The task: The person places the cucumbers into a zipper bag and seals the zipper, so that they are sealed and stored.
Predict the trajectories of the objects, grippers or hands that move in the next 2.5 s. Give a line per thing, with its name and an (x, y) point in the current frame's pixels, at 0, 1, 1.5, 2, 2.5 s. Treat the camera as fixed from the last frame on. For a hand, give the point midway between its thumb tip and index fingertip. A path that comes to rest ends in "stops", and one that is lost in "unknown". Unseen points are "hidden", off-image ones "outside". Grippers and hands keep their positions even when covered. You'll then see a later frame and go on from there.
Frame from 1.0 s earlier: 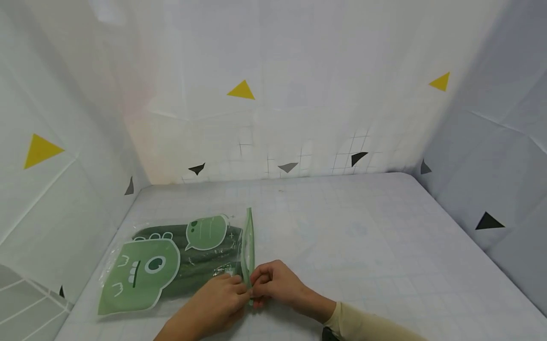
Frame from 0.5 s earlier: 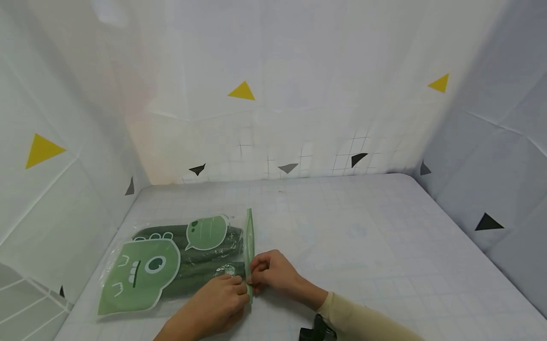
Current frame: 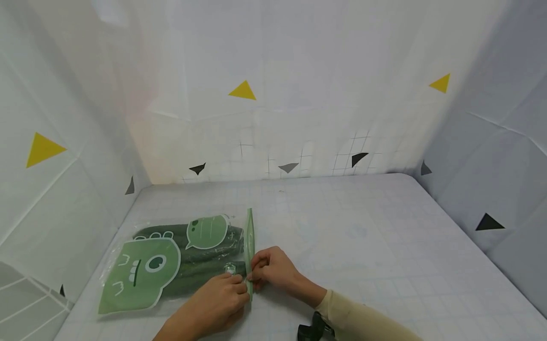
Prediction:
right hand: (254, 276) (254, 249) (255, 232) (257, 218) (259, 212)

